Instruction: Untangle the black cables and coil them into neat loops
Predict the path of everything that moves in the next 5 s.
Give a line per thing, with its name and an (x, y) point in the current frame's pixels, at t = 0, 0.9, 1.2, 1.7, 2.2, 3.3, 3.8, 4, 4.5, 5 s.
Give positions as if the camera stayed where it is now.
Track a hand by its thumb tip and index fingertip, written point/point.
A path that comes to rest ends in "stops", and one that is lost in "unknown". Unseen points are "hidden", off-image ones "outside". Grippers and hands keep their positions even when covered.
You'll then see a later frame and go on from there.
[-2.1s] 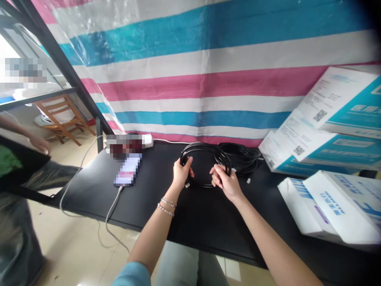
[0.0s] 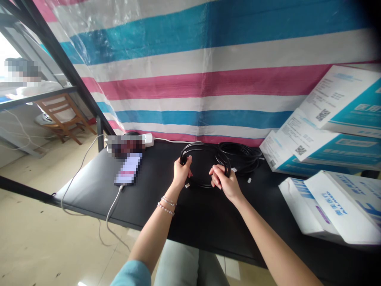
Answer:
right hand: (213, 166)/(211, 175) (213, 166)/(211, 175) (212, 166)/(211, 175) (213, 166)/(210, 175) (230, 159)/(221, 167) (233, 158)/(229, 172) (232, 157)/(232, 174) (229, 158)/(232, 175) stops

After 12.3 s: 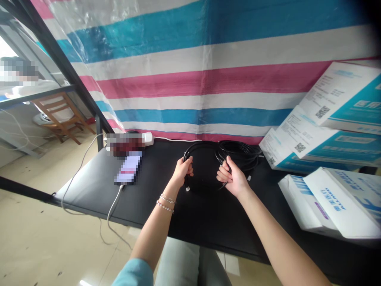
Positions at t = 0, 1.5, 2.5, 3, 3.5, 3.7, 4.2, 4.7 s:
right hand: (227, 155)/(229, 170) (227, 155)/(229, 170) (226, 156)/(229, 170) (225, 156)/(227, 170) (230, 154)/(226, 167) (233, 153)/(224, 164) (236, 154)/(225, 167) (235, 153)/(232, 169)

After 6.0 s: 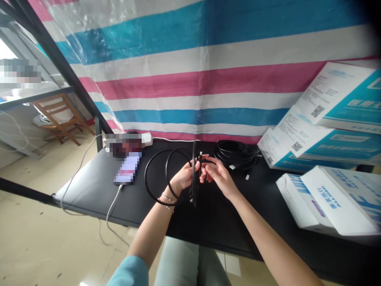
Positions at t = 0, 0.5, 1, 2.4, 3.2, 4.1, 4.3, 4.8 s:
black coiled cable: (176, 175) (210, 190) (217, 190) (203, 184) (197, 181) (195, 178) (203, 178) (203, 175)
left hand: (203, 162)/(208, 157) (210, 168)/(213, 162) (209, 166)/(212, 167) (201, 166)/(196, 172) (205, 168)/(203, 169) (195, 157)/(194, 160) (191, 154)/(190, 157) (185, 151)/(185, 152)
right hand: (206, 166)/(205, 159) (204, 169)/(205, 175) (204, 169)/(205, 171) (211, 165)/(215, 165) (207, 169)/(210, 165) (212, 165)/(217, 164) (216, 163)/(220, 164) (216, 164)/(222, 164)

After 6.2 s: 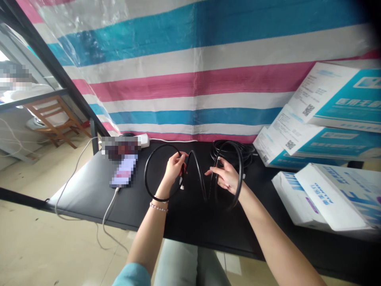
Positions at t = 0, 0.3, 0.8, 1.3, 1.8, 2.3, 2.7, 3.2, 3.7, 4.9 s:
black coiled cable: (196, 175) (194, 179) (195, 180) (204, 175) (201, 170) (196, 176) (186, 183) (182, 187) (186, 185) (177, 184)
left hand: (186, 155)/(188, 157) (197, 162)/(199, 163) (195, 159)/(196, 161) (177, 150)/(178, 152) (185, 154)/(186, 157) (194, 163)/(195, 162) (205, 172)/(202, 166) (204, 170)/(199, 166) (204, 168)/(202, 165) (202, 165)/(201, 164)
right hand: (210, 167)/(214, 162) (206, 170)/(210, 165) (205, 169)/(209, 165) (217, 162)/(221, 162) (213, 165)/(218, 164) (208, 167)/(212, 165) (200, 170)/(205, 169) (198, 172)/(200, 171) (199, 170)/(203, 169) (198, 171)/(197, 164)

